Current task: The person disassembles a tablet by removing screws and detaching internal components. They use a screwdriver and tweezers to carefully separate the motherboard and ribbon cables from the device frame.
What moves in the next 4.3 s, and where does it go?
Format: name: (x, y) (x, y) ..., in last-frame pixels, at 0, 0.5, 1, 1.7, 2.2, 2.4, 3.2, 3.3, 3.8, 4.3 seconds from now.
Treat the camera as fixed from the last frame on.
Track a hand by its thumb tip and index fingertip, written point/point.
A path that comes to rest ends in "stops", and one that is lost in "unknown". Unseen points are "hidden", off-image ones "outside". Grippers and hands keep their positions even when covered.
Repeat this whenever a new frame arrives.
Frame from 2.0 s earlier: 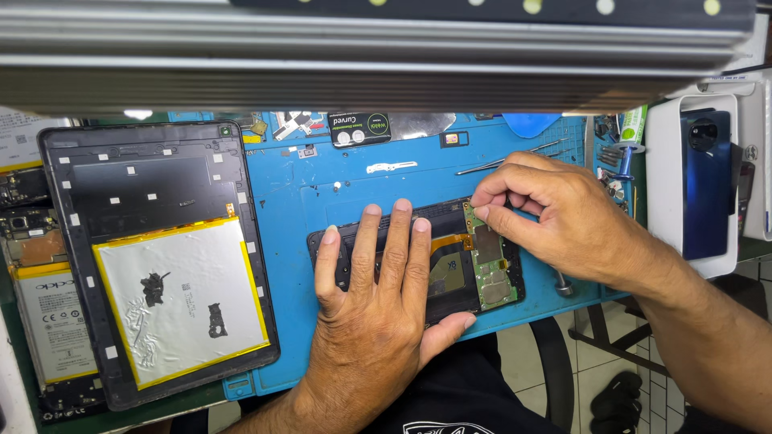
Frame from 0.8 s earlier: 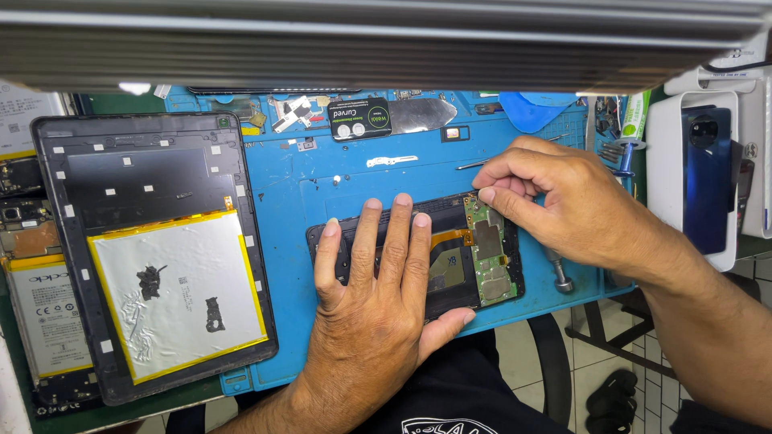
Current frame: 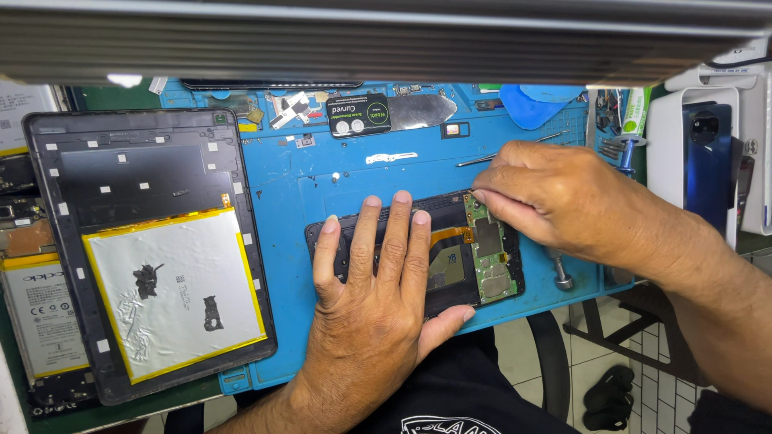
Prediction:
metal curved-tip tweezers: (504, 152) (504, 152) (504, 152) (504, 152) (504, 152) (504, 152) (503, 152) (505, 157) (475, 194) (443, 216)
left hand: (476, 310)/(422, 216) (478, 308)/(422, 216) (475, 307)/(420, 216) (474, 307)/(420, 217) (473, 308)/(420, 217) (475, 309)/(422, 218) (383, 233)/(354, 189) (405, 238)/(392, 203) (448, 223)/(456, 212) (437, 226)/(414, 238)
right hand: (482, 199)/(477, 192) (489, 218)/(477, 199) (497, 218)/(479, 201) (490, 205)/(485, 192) (483, 204)/(481, 193) (491, 200)/(488, 195) (555, 143)/(535, 145) (572, 140)/(539, 146) (550, 189)/(590, 164) (504, 217)/(517, 192)

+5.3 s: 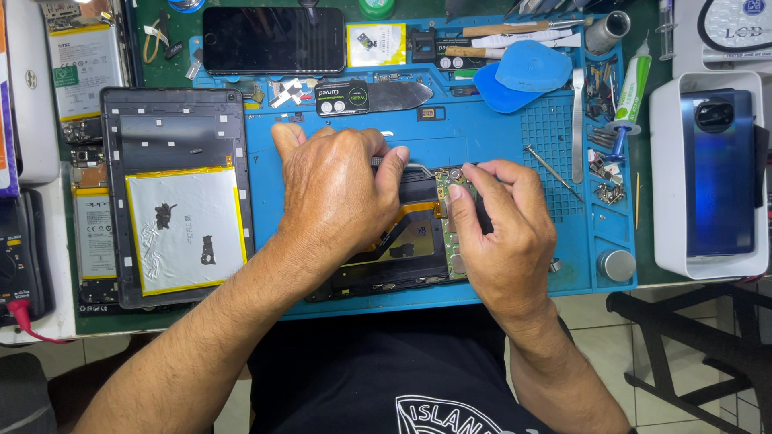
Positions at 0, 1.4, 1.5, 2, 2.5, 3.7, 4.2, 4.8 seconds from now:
metal curved-tip tweezers: (408, 166) (408, 163) (408, 162) (407, 163) (408, 161) (369, 168) (451, 131) (451, 140)
silver precision screwdriver: (554, 265) (554, 265) (554, 265) (554, 265) (554, 265) hidden (532, 228) (565, 236)
left hand: (403, 151)/(385, 172) (411, 150)/(389, 164) (411, 148)/(387, 164) (405, 148)/(383, 168) (405, 145)/(385, 166) (356, 159)/(338, 178) (408, 124)/(418, 135) (438, 144)/(419, 149)
right hand: (458, 185)/(469, 165) (457, 185)/(467, 166) (457, 185)/(467, 166) (457, 185)/(467, 166) (457, 186)/(467, 165) (456, 181)/(442, 159) (526, 238)/(539, 205) (556, 234)/(562, 210)

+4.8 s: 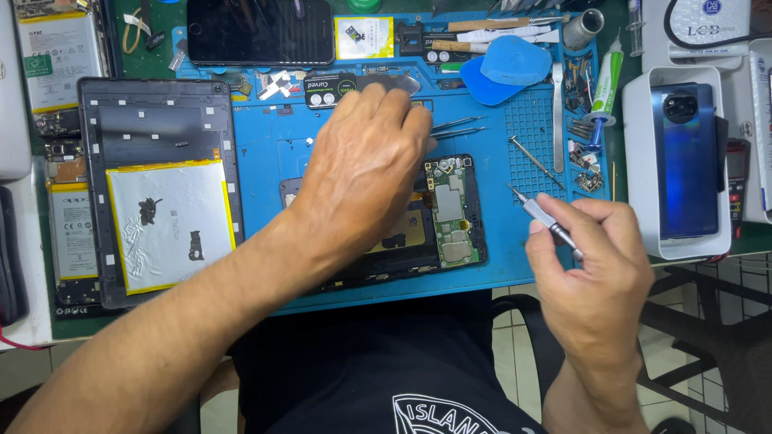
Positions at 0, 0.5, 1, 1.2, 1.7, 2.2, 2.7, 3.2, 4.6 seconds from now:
metal curved-tip tweezers: (439, 131) (423, 134) stops
silver precision screwdriver: (549, 223) (516, 148) (532, 128) (531, 127) (532, 129) (528, 122) (529, 121) (504, 139) hidden
left hand: (428, 134)/(409, 140) (420, 258)/(361, 181) (405, 247)/(344, 184) (396, 245)/(342, 184) (398, 258)/(371, 226) (398, 259)/(373, 231) (399, 262)/(376, 236) (398, 259)/(372, 238) (389, 259)/(364, 245)
right hand: (541, 220)/(546, 197) (497, 151)/(529, 110) (521, 129)/(555, 92) (520, 128)/(557, 89) (516, 139)/(553, 96) (513, 130)/(548, 89) (514, 128)/(550, 87) (486, 150)/(521, 99) (440, 170)/(446, 163)

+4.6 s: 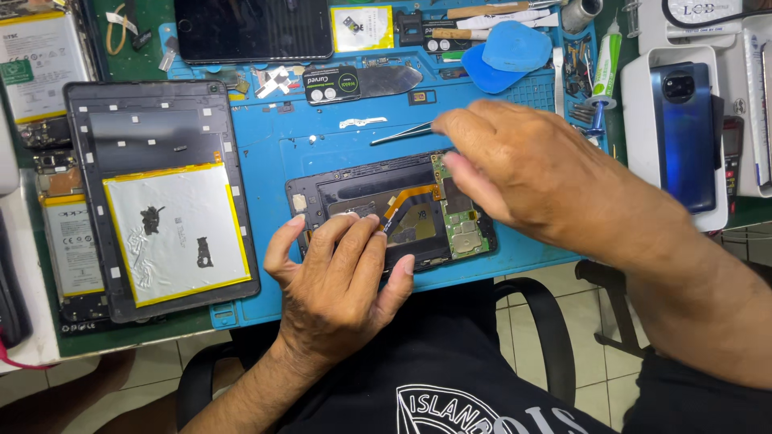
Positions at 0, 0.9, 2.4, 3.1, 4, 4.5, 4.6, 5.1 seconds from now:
metal curved-tip tweezers: (413, 131) (432, 125) (367, 58) stops
silver precision screwdriver: hidden hidden hidden (485, 149) (490, 110) (520, 128) (520, 126) (496, 130)
left hand: (408, 254)/(382, 242) (401, 123)/(393, 137) (448, 243)/(378, 163) (448, 248)/(369, 162) (474, 209)/(423, 123) (472, 218)/(421, 123) stops
right hand: (454, 162)/(461, 155) (467, 154)/(474, 155) (453, 159)/(446, 144) (457, 157)/(449, 135) (474, 103)/(478, 100) (503, 124)/(508, 121) (502, 122)/(509, 121) (462, 137)/(502, 132)

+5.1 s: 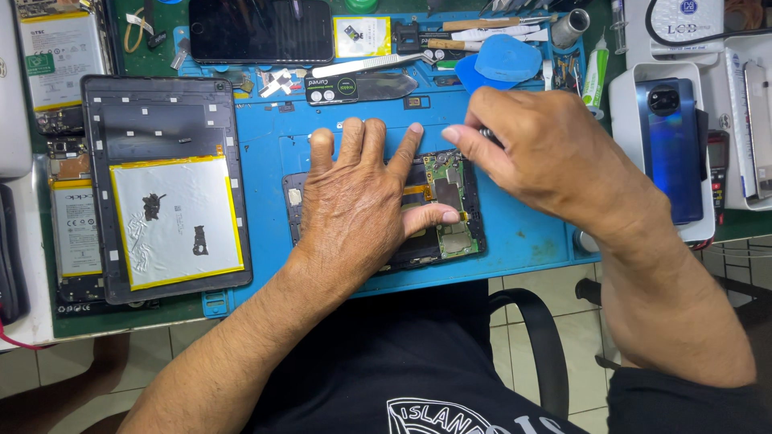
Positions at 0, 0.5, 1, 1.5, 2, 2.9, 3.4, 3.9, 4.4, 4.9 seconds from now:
silver precision screwdriver: (485, 133) (479, 136) (491, 122) (495, 112) (520, 134) (511, 145) (504, 145) (496, 145) (505, 122) (503, 120)
left hand: (459, 218)/(413, 125) (457, 222)/(410, 125) (456, 221)/(405, 126) (467, 219)/(436, 120) (464, 217)/(432, 121) (460, 225)/(431, 122) (455, 232)/(409, 104) (454, 233)/(402, 104) (457, 233)/(418, 109) (469, 225)/(443, 126)
right hand: (453, 139)/(491, 135) (447, 161)/(458, 116) (487, 133)/(478, 120) (477, 109)/(482, 106) (503, 132)/(512, 129) (492, 138)/(506, 146) (466, 152)/(473, 152) (485, 159)/(480, 145) (487, 115)/(491, 120) (486, 115)/(489, 118)

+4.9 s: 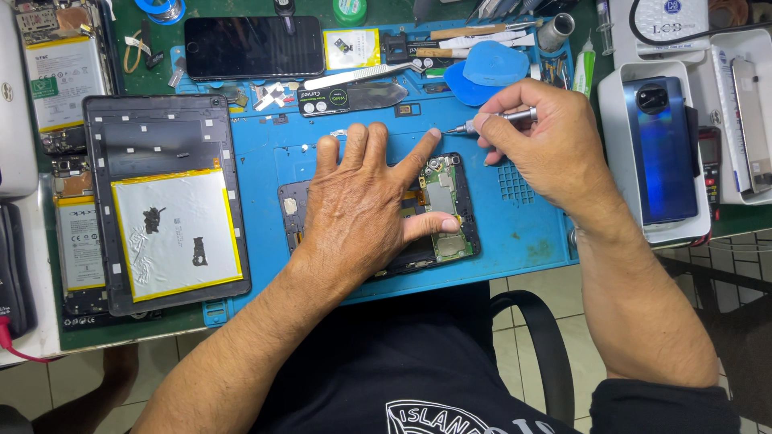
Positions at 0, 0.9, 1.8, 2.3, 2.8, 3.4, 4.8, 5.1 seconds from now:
silver precision screwdriver: (492, 122) (516, 146) (517, 187) (511, 189) hidden hidden (535, 167) (526, 190)
left hand: (462, 227)/(432, 130) (447, 231)/(404, 117) (429, 270)/(380, 144) (431, 271)/(382, 146) (431, 272)/(380, 148) (428, 273)/(380, 149) (463, 231)/(448, 118) (460, 257)/(437, 128)
right hand: (475, 118)/(478, 121) (500, 139)/(507, 138) (502, 182)/(514, 181) (495, 189)/(510, 184) (489, 204)/(446, 182) (462, 202)/(501, 205) (521, 156)/(527, 158) (510, 184)/(521, 182)

